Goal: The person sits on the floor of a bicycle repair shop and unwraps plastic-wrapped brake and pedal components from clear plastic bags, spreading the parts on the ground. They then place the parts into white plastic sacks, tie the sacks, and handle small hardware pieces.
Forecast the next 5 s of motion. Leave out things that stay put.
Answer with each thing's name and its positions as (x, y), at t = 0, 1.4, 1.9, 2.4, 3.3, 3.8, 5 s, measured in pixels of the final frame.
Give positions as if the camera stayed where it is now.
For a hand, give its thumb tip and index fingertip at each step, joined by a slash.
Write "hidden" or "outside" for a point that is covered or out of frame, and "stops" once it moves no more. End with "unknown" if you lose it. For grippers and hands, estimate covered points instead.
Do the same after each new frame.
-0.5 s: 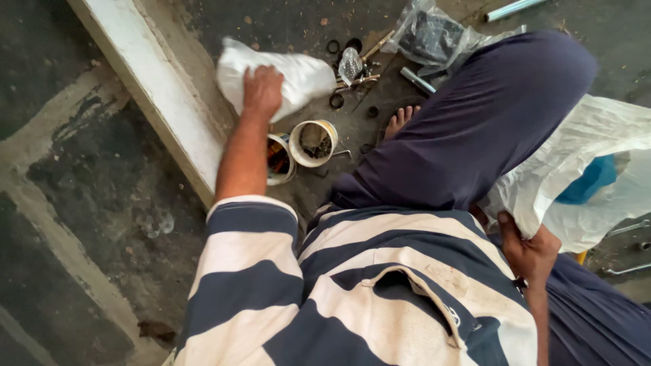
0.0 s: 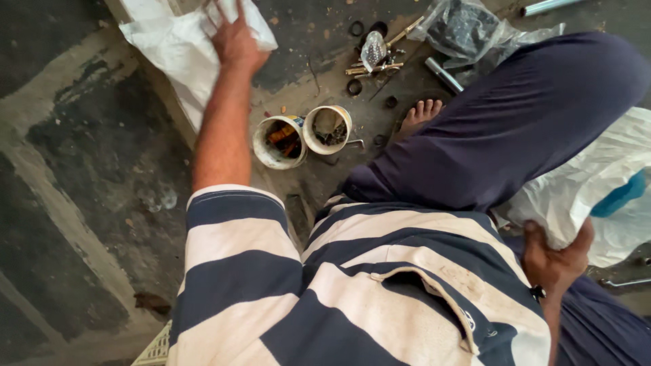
large white sack with blue contents: (590, 191) hidden outside outside stops
right hand: (535, 225)/(558, 215) (606, 241)/(619, 239) (575, 229)/(585, 225) (548, 241)/(560, 234) (534, 232)/(544, 225) (531, 229)/(542, 223) (525, 227)/(538, 218)

